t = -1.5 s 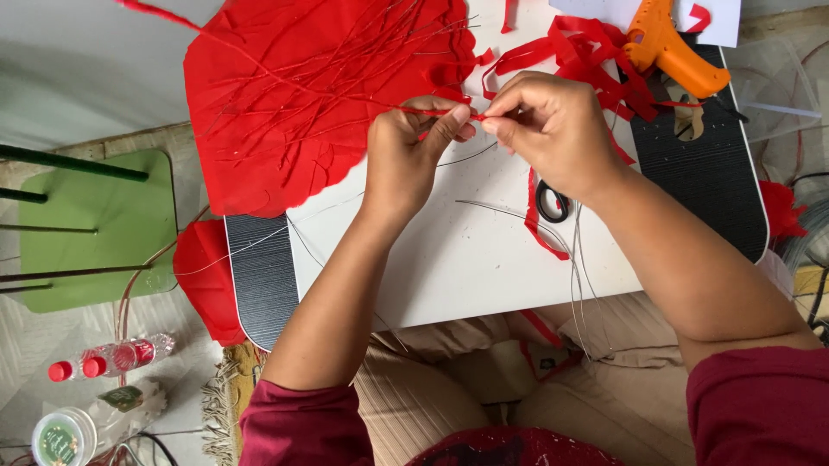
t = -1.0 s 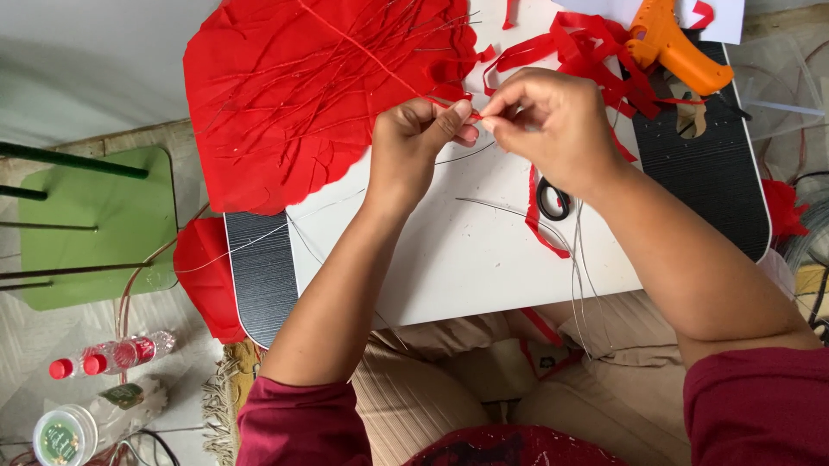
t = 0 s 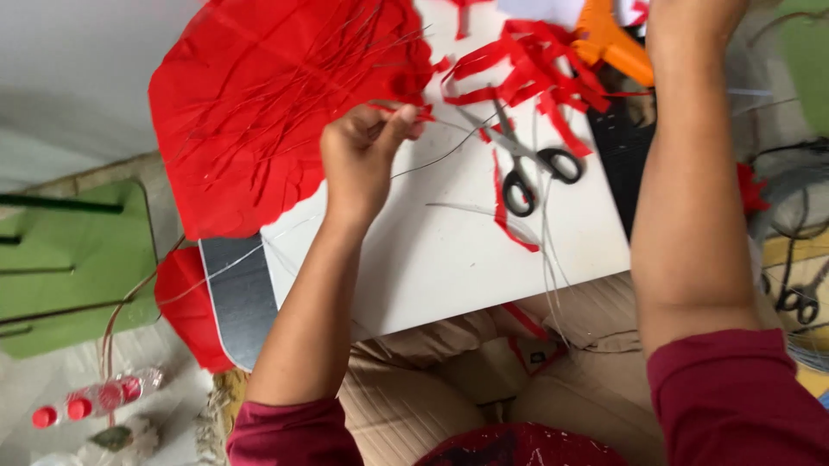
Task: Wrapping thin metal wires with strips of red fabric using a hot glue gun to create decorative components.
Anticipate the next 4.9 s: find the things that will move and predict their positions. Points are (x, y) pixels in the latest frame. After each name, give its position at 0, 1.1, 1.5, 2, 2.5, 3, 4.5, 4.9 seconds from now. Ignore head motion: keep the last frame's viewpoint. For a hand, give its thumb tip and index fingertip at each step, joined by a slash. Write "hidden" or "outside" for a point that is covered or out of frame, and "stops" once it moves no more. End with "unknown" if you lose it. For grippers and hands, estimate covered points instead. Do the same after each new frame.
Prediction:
orange hot glue gun: (606, 41) (576, 23) (512, 89) (512, 93) (512, 93) stops
wire wrapped in red fabric: (317, 67) (185, 97) (150, 122) (144, 134) (147, 137) (149, 140) (150, 146) (156, 161)
left hand: (412, 109)/(414, 125) (352, 83)/(372, 98) (359, 86)/(373, 87) (364, 90)/(376, 94) (368, 90)/(377, 97) (370, 91)/(382, 97) (369, 92)/(381, 98) (376, 96)/(382, 96)
right hand: (592, 26)/(594, 11) (551, 66)/(543, 37) (486, 122)/(503, 112) (486, 119)/(503, 116) (490, 122)/(508, 116) (489, 118)/(509, 117) (513, 119)/(531, 118) (515, 117)/(533, 122)

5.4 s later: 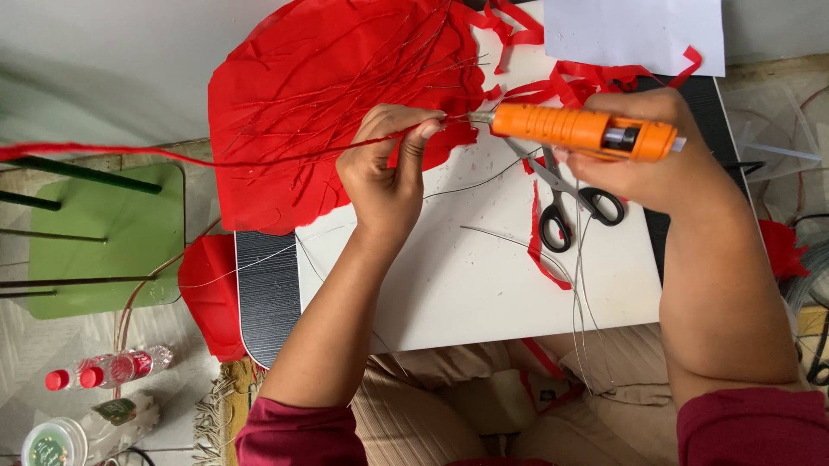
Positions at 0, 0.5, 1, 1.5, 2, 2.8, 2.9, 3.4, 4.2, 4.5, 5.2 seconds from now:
orange hot glue gun: (580, 131) (650, 54) (656, 84) stops
wire wrapped in red fabric: (223, 164) (262, 97) (283, 108) (281, 123) (372, 86) (342, 132) (337, 139) (364, 80) (367, 67) (398, 61) (381, 100)
left hand: (432, 121)/(439, 126) (439, 127)/(451, 139) (476, 147)/(483, 148) (482, 144)/(491, 142) (472, 136)/(464, 153) (476, 133)/(464, 139) (475, 133)/(462, 141) (496, 155)/(487, 139) (424, 116)/(420, 130) (463, 133)/(460, 120) (477, 148)/(478, 139)
right hand: (562, 155)/(581, 156) (644, 105)/(675, 58) (512, 170)/(495, 145) (507, 165)/(498, 154) (496, 158)/(489, 151) (494, 156)/(484, 153) (493, 155)/(481, 152) (501, 142)/(492, 143) (525, 107)/(536, 116) (511, 124)/(497, 131) (509, 120)/(502, 138)

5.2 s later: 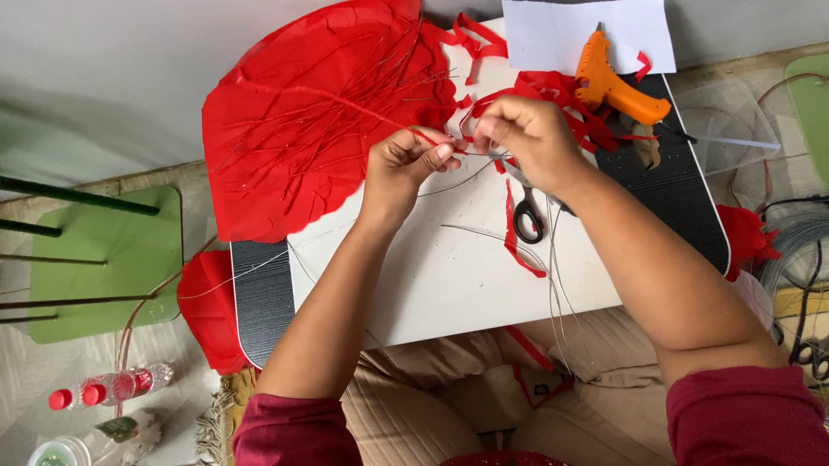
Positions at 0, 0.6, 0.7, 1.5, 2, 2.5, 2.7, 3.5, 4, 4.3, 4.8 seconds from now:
wire wrapped in red fabric: (363, 110) (371, 116) (368, 105) (312, 104) (320, 121) (353, 133) (370, 124) (328, 124) (308, 115) hidden hidden
left hand: (451, 148)/(452, 141) (457, 153)/(464, 150) (455, 153)/(463, 152) (420, 133)/(427, 120) (425, 134)/(433, 124) (427, 128)/(446, 138) (401, 118)/(419, 123) (377, 110)/(392, 105) (392, 125)/(401, 108) (411, 133)/(420, 122) (401, 135)/(396, 138)
right hand: (478, 122)/(474, 138) (477, 129)/(476, 121) (466, 148)/(464, 139) (557, 66)/(558, 63) (557, 63)/(539, 67) (490, 119)/(494, 123) (517, 97)/(525, 104) (509, 96)/(524, 100) (527, 83)/(531, 77) (527, 85)/(529, 87) (528, 93)/(530, 96)

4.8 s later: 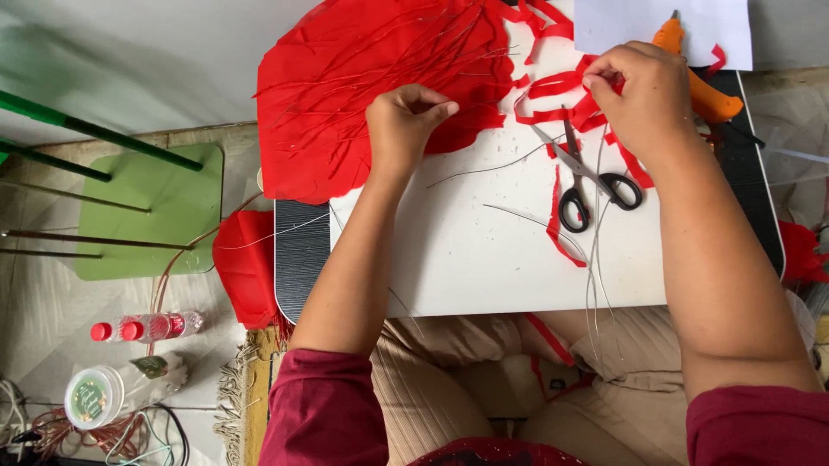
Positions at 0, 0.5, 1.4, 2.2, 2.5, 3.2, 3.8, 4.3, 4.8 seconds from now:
orange hot glue gun: (700, 85) (700, 85) (700, 85) (700, 85) (700, 85) (700, 85) (700, 85) (664, 60) (665, 20)
thin bare metal wire: (394, 294) (394, 294) (394, 294) (394, 294) hidden hidden (461, 200) (504, 139) (497, 189)
thin bare metal wire: (304, 224) (304, 224) (273, 230) (503, 212) (487, 222) (460, 238) stops
left hand: (455, 107)/(449, 109) (405, 122)/(409, 118) (396, 198)/(367, 194) (470, 182)/(493, 166) (404, 286)/(400, 286) (539, 191)/(506, 162) (508, 147)/(532, 141) (469, 87)/(480, 73) (482, 106)/(492, 100)
right hand: (590, 75)/(591, 79) (605, 51)/(624, 82) (584, 76)/(592, 88) (582, 79)/(590, 87) (580, 76)/(584, 83) (597, 66)/(592, 73) (545, 111)/(543, 112) (670, 102)/(694, 65) (636, 75)/(619, 51)

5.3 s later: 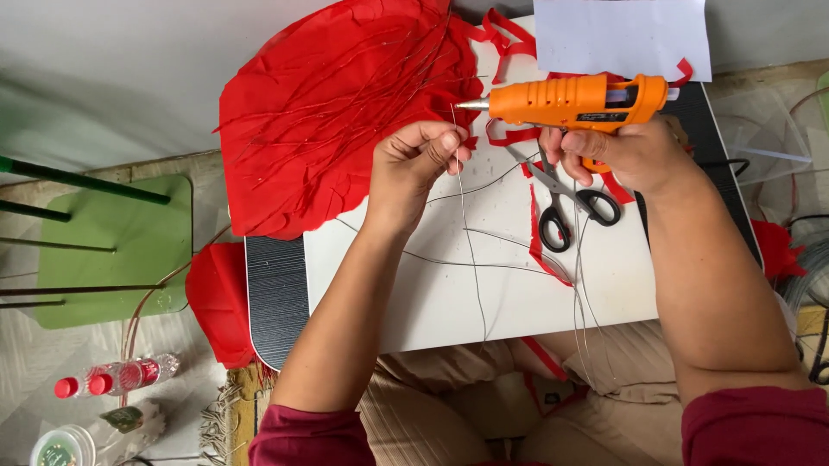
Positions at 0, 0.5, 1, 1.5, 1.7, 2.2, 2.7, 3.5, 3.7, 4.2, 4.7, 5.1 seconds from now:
orange hot glue gun: (576, 104) (574, 108) (577, 110) (578, 111) (579, 110) (587, 110) (579, 112) (596, 72) (635, 53) (634, 45) (573, 108) (567, 112)
thin bare metal wire: (466, 228) (463, 229) (463, 231) (463, 231) (462, 232) (462, 230) (462, 232) (461, 230) (463, 225) (435, 229) stops
left hand: (456, 136)/(461, 140) (457, 138)/(464, 140) (459, 138)/(466, 142) (462, 141)/(469, 144) (459, 141)/(469, 144) (461, 141)/(470, 142) (463, 144)/(472, 147) (464, 144)/(470, 147) (448, 135)/(455, 137) (428, 125)/(442, 123) (445, 137)/(448, 134) (452, 146)/(457, 137)
right hand: (567, 139)/(546, 136) (561, 143)/(550, 145) (561, 147)/(548, 146) (565, 148)/(552, 145) (567, 150)/(553, 146) (575, 149)/(557, 150) (568, 149)/(551, 143) (574, 114)/(574, 108) (633, 92)/(669, 35) (633, 74)/(650, 40) (554, 141)/(552, 131) (548, 146)/(553, 135)

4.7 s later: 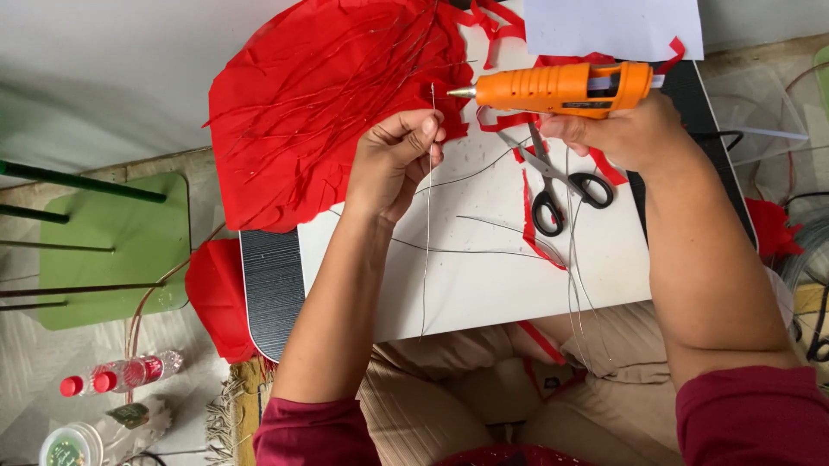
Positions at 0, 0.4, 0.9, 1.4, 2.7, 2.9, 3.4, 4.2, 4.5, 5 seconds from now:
orange hot glue gun: (563, 89) (558, 94) (557, 97) (558, 97) (599, 69) (606, 74) hidden hidden (645, 79) (645, 79)
thin bare metal wire: (429, 212) (434, 214) (434, 215) (435, 215) (430, 215) (426, 210) (424, 208) (451, 229) (456, 229) (473, 244)
long red fabric strip: (510, 89) (510, 89) (510, 89) (510, 89) (510, 89) (510, 89) (513, 89) (574, 91) (471, 112) (489, 127)
left hand: (435, 124)/(438, 120) (443, 132)/(447, 123) (443, 131)/(447, 124) (443, 132)/(447, 123) (434, 128)/(438, 125) (426, 122)/(430, 120) (419, 118)/(426, 116) (446, 156)/(443, 167) (446, 147)/(447, 158) (487, 177)/(491, 179)
right hand: (545, 124)/(543, 114) (540, 129)/(544, 118) (538, 132)/(553, 124) (540, 137)/(551, 114) (605, 83)/(628, 54) (616, 92)/(636, 72) (582, 68)/(600, 73) (576, 105)/(582, 107) (479, 172)/(485, 172) (494, 135)/(470, 127)

